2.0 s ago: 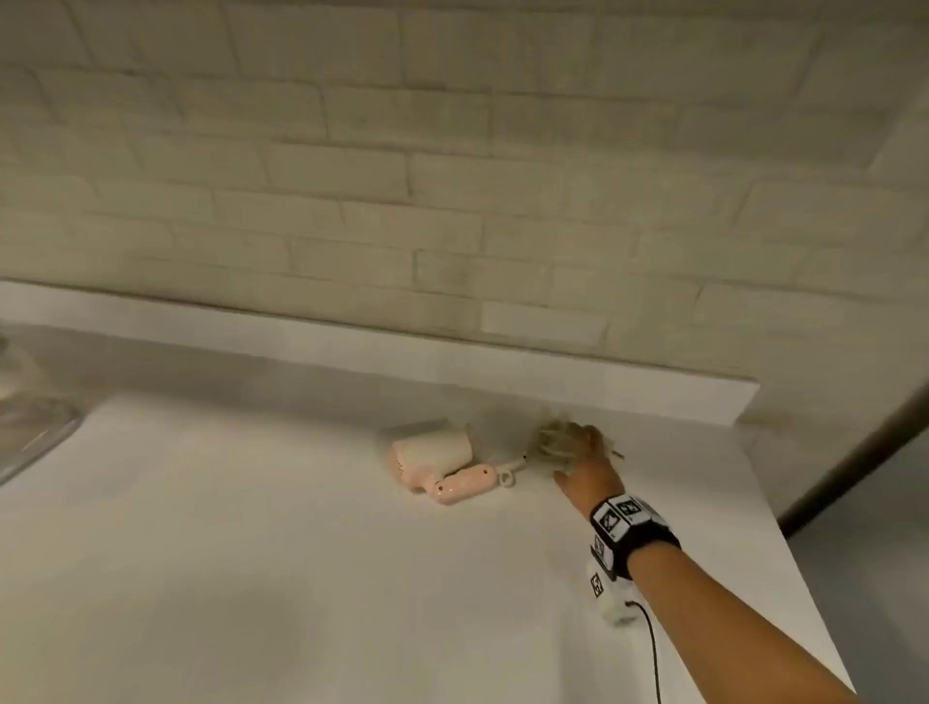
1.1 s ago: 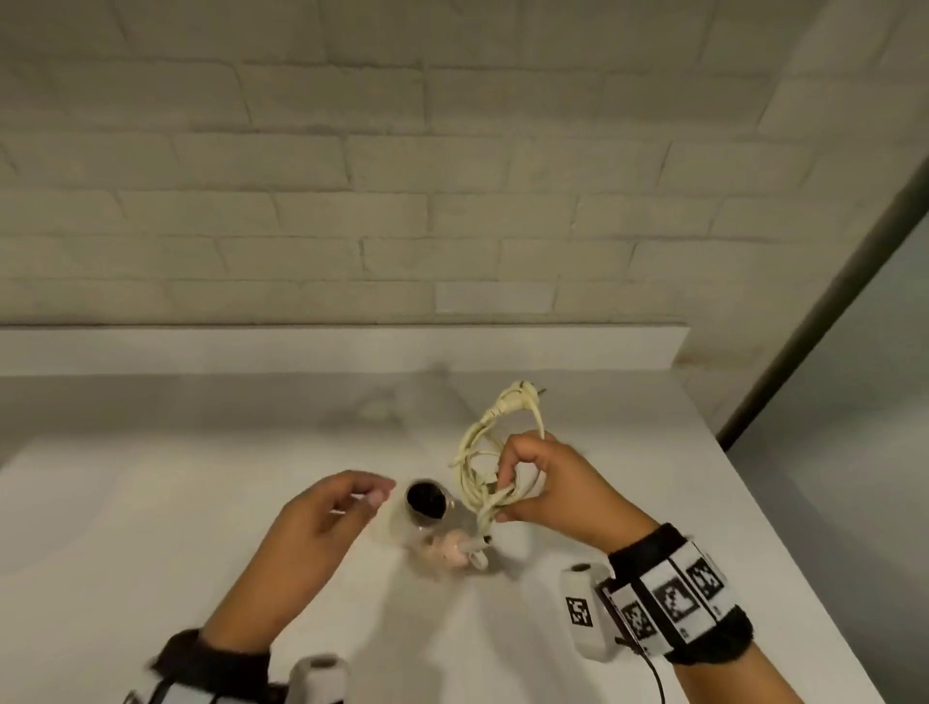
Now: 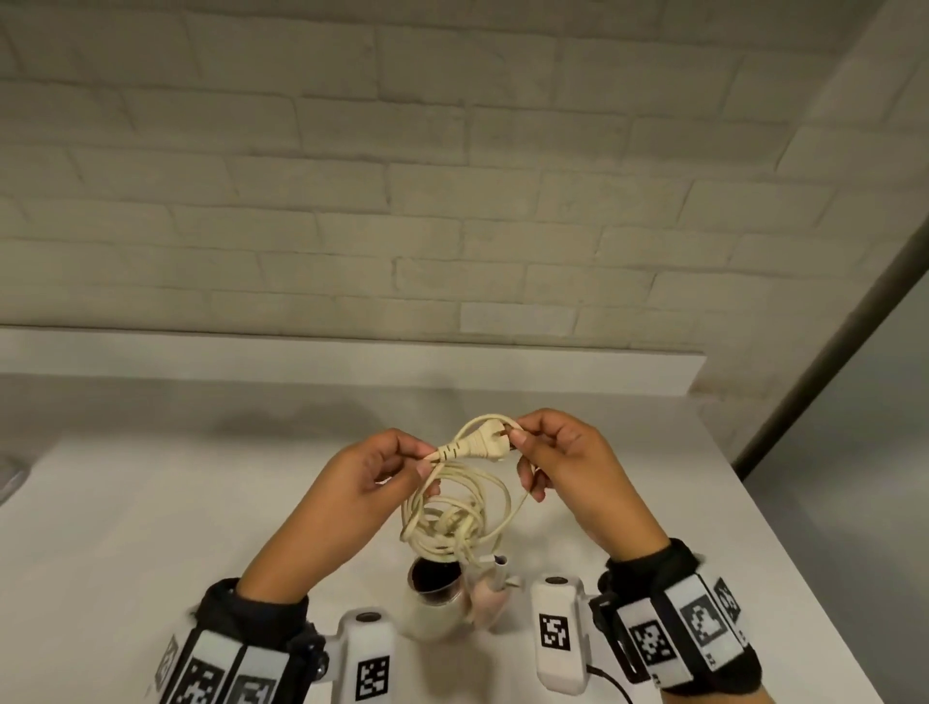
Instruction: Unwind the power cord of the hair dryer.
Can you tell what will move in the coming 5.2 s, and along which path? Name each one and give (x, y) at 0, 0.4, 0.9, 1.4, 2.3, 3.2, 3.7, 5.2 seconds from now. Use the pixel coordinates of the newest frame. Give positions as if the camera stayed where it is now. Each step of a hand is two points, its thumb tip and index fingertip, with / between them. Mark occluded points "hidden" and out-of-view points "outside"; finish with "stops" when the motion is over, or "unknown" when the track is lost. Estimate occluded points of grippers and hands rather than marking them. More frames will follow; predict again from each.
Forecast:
pink and white hair dryer with cream power cord: (447, 598) (453, 581) (452, 578) (452, 574) (451, 590) (459, 587) (449, 582) (427, 578)
left hand: (429, 461)/(441, 462) (417, 442)/(407, 445) (415, 408)/(438, 438) (451, 488)/(446, 434) (360, 450)/(361, 486) (461, 470)/(467, 460) (427, 505)/(446, 508) (432, 480)/(464, 465)
right hand: (512, 432)/(501, 438) (527, 442)/(528, 453) (486, 467)/(476, 464) (501, 470)/(499, 461) (554, 457)/(540, 422) (516, 439)/(551, 434) (548, 421)/(553, 418) (485, 457)/(500, 461)

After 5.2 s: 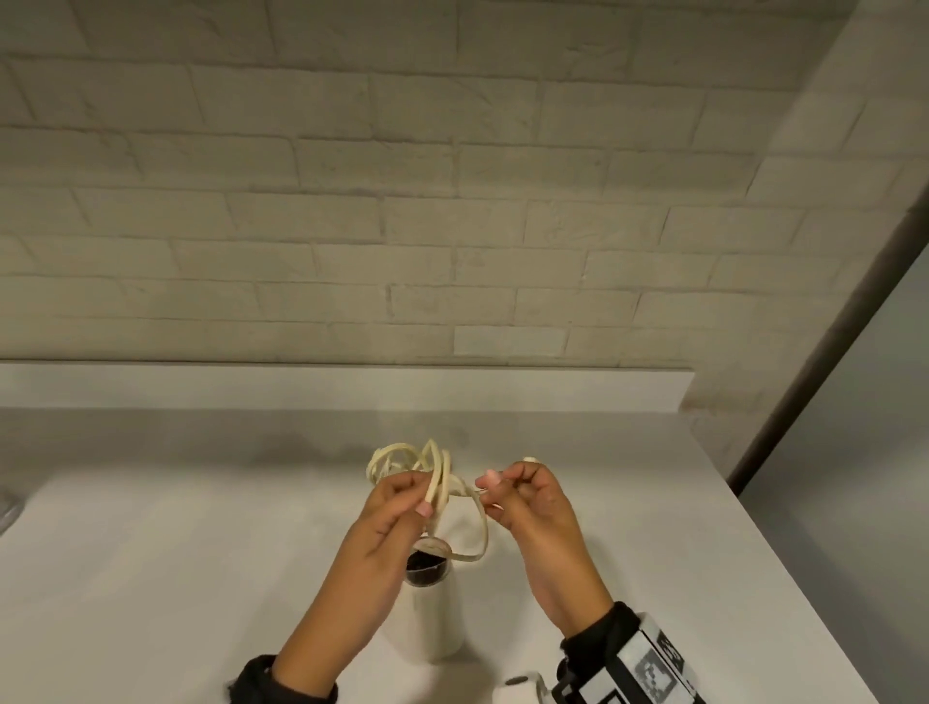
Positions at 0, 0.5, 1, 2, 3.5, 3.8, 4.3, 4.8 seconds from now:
pink and white hair dryer with cream power cord: (427, 598) (447, 632) (427, 608) (444, 606) (453, 597) (442, 597) (442, 601) (488, 600)
left hand: (430, 500)/(460, 484) (487, 553)/(498, 532) (443, 517)/(454, 482) (403, 422)/(437, 424) (471, 477)/(480, 499) (448, 470)/(470, 496) (408, 470)/(428, 500) (389, 481)/(413, 497)
right hand: (481, 476)/(496, 480) (467, 505)/(481, 457) (463, 522)/(479, 459) (411, 584)/(430, 522) (463, 469)/(478, 476) (430, 527)/(449, 515) (573, 429)/(555, 437) (707, 398)/(687, 405)

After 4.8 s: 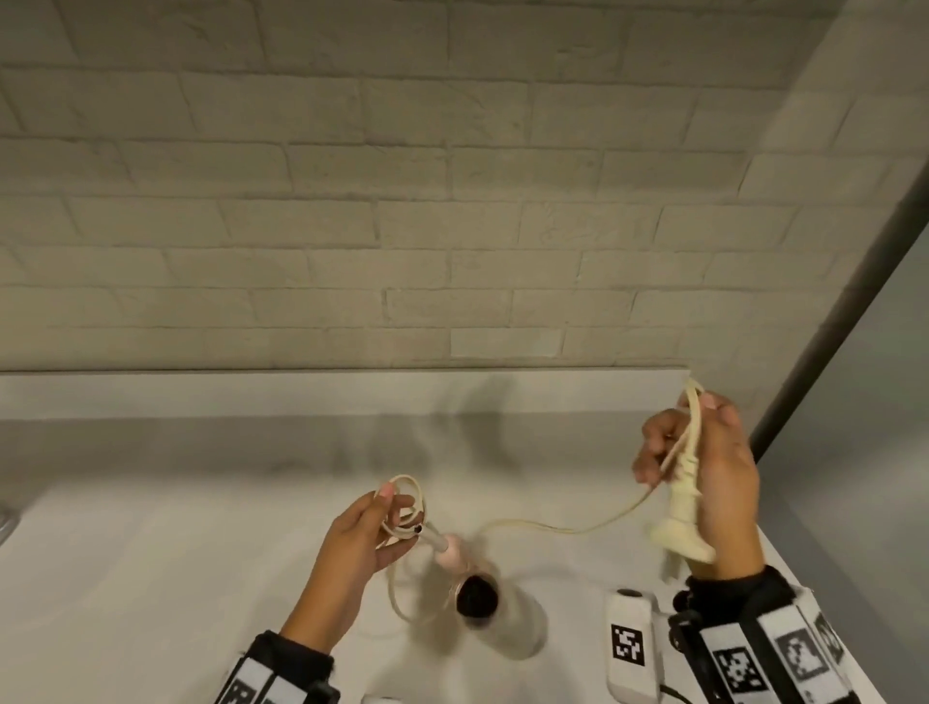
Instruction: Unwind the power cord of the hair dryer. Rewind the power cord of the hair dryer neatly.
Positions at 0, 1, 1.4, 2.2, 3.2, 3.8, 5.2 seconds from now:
pink and white hair dryer with cream power cord: (491, 604) (459, 581) (472, 591) (471, 600) (530, 595) (599, 559) (546, 619)
left hand: (388, 486)/(413, 502) (412, 443)/(413, 448) (452, 458)/(426, 482) (439, 464)/(450, 458) (414, 555)/(427, 541) (186, 547)/(209, 524) (527, 472)/(540, 457)
right hand: (704, 397)/(685, 404) (636, 678)/(644, 686) (499, 568)/(495, 545) (469, 531)/(487, 492) (519, 441)/(496, 448) (596, 430)/(569, 425) (518, 486)/(481, 503)

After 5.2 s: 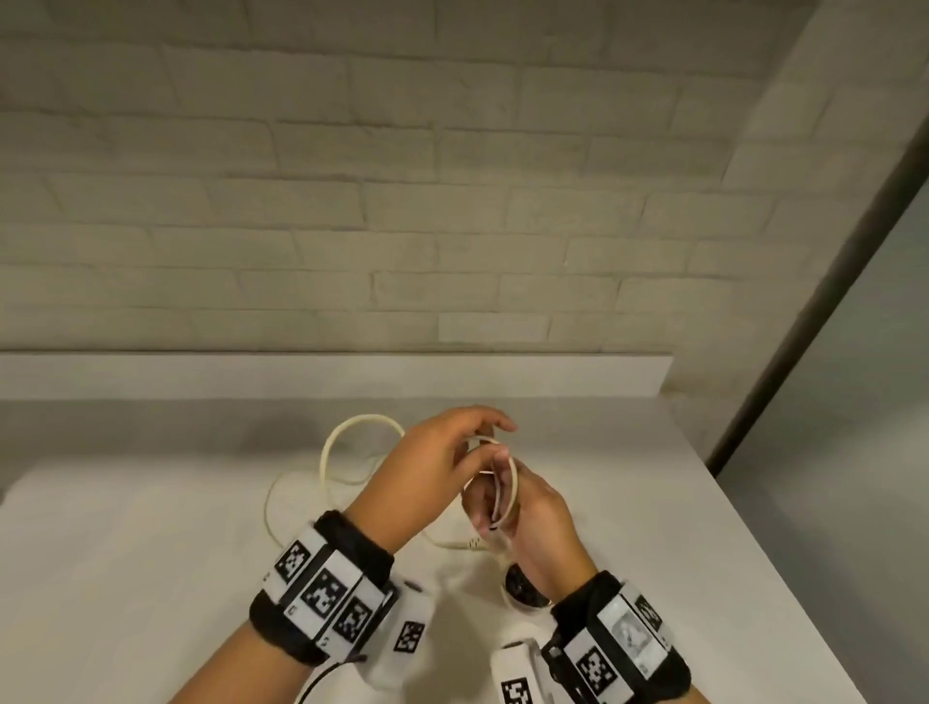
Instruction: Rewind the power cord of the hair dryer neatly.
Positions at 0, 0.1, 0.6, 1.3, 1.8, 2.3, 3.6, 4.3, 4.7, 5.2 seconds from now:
pink and white hair dryer with cream power cord: (520, 584) (520, 580) (550, 551) (537, 548) (536, 559) (533, 549) (517, 565) (526, 551) (537, 565) (524, 556)
left hand: (505, 446)/(518, 431) (513, 445)/(497, 435) (437, 558)/(418, 567) (473, 481)/(478, 480) (489, 413)/(479, 426) (424, 453)/(411, 466) (490, 428)/(484, 452) (492, 537)/(469, 530) (411, 437)/(414, 440) (448, 521)/(446, 545)
right hand: (497, 460)/(461, 477) (531, 440)/(468, 468) (599, 416)/(581, 432) (546, 421)/(518, 408) (537, 429)/(525, 463) (541, 428)/(530, 448) (483, 444)/(488, 473) (514, 421)/(512, 454) (521, 437)/(528, 473) (571, 423)/(558, 447)

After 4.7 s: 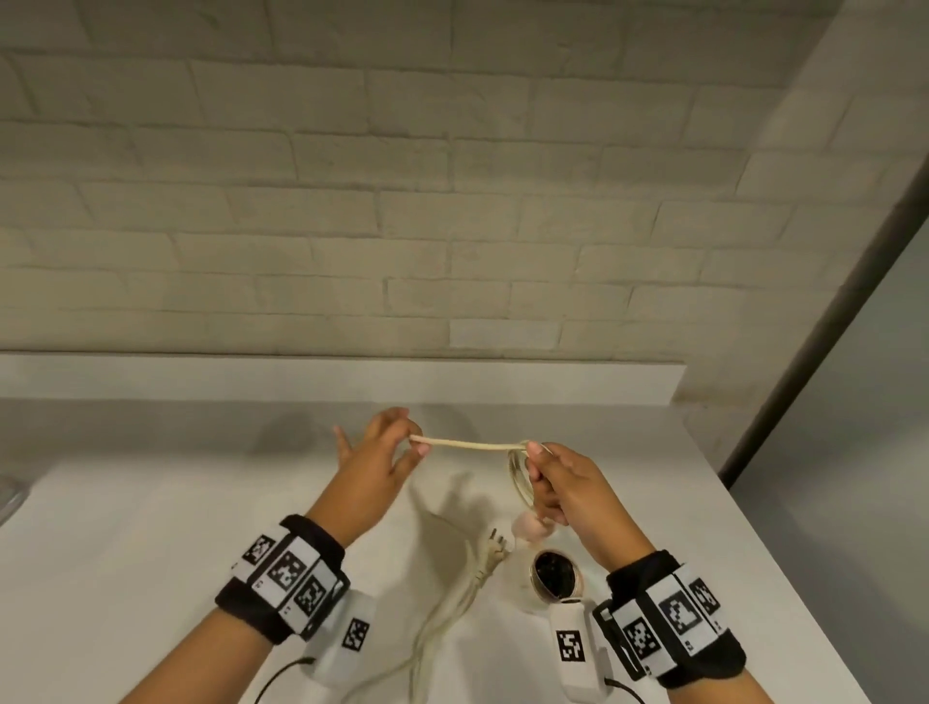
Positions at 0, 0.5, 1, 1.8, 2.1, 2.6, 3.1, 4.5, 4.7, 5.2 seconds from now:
pink and white hair dryer with cream power cord: (546, 572) (533, 563) (519, 545) (539, 565) (523, 563) (496, 558) (529, 556) (505, 556) (509, 564) (507, 543)
left hand: (422, 441)/(425, 444) (457, 526)/(455, 550) (474, 505)/(470, 516) (418, 486)/(402, 502) (436, 489)/(430, 503) (503, 458)/(518, 436) (456, 500)/(428, 531) (504, 443)/(460, 433) (474, 448)/(445, 472) (407, 543)/(422, 544)
right hand: (531, 443)/(537, 479) (581, 431)/(567, 454) (533, 428)/(520, 444) (589, 430)/(590, 473) (555, 435)/(543, 462) (512, 435)/(471, 454) (565, 421)/(564, 459) (485, 461)/(507, 501) (519, 441)/(532, 495) (581, 402)/(537, 436)

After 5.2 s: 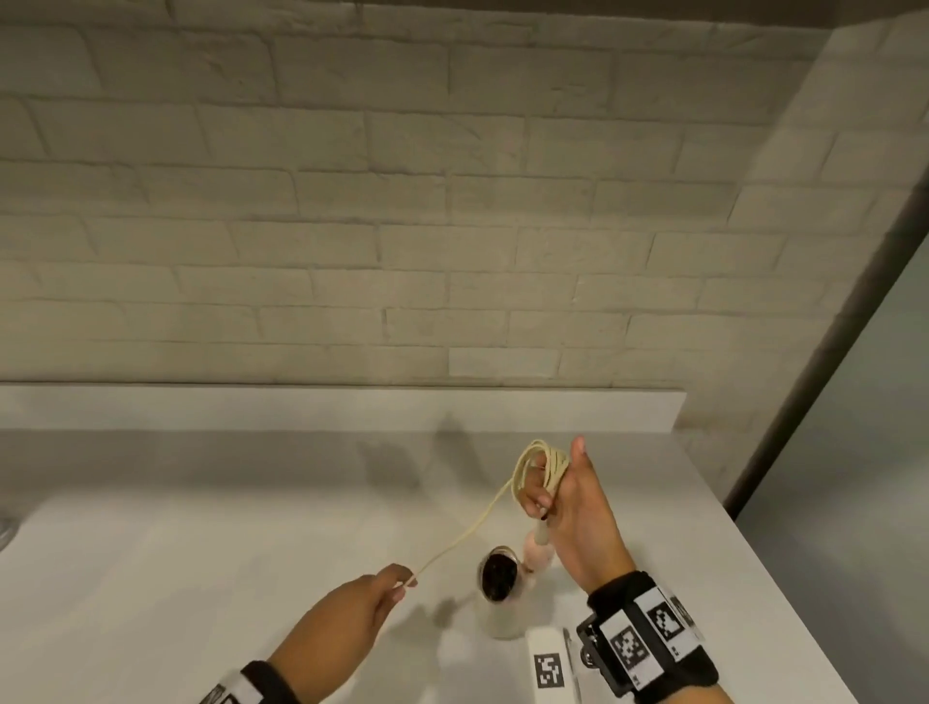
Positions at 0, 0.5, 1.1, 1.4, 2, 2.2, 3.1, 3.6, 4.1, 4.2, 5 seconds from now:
pink and white hair dryer with cream power cord: (507, 585) (467, 599) (499, 607) (472, 587) (486, 581) (485, 578) (495, 585) (493, 588) (488, 597) (486, 597) (494, 601)
left hand: (404, 584)/(419, 584) (510, 451)/(492, 476) (504, 490)/(484, 504) (459, 475)/(446, 493) (474, 467)/(466, 490) (454, 462)/(458, 477) (464, 469)/(468, 473) (476, 467)/(476, 490) (472, 471)/(482, 478) (472, 470)/(479, 475) (471, 464)/(491, 479)
right hand: (580, 438)/(537, 471) (436, 541)/(449, 521) (535, 454)/(496, 502) (539, 465)/(538, 470) (535, 477)/(528, 435) (544, 486)/(515, 472) (467, 526)/(466, 453) (583, 411)/(559, 385) (489, 502)/(487, 470) (472, 515)/(472, 488) (487, 517)/(477, 470)

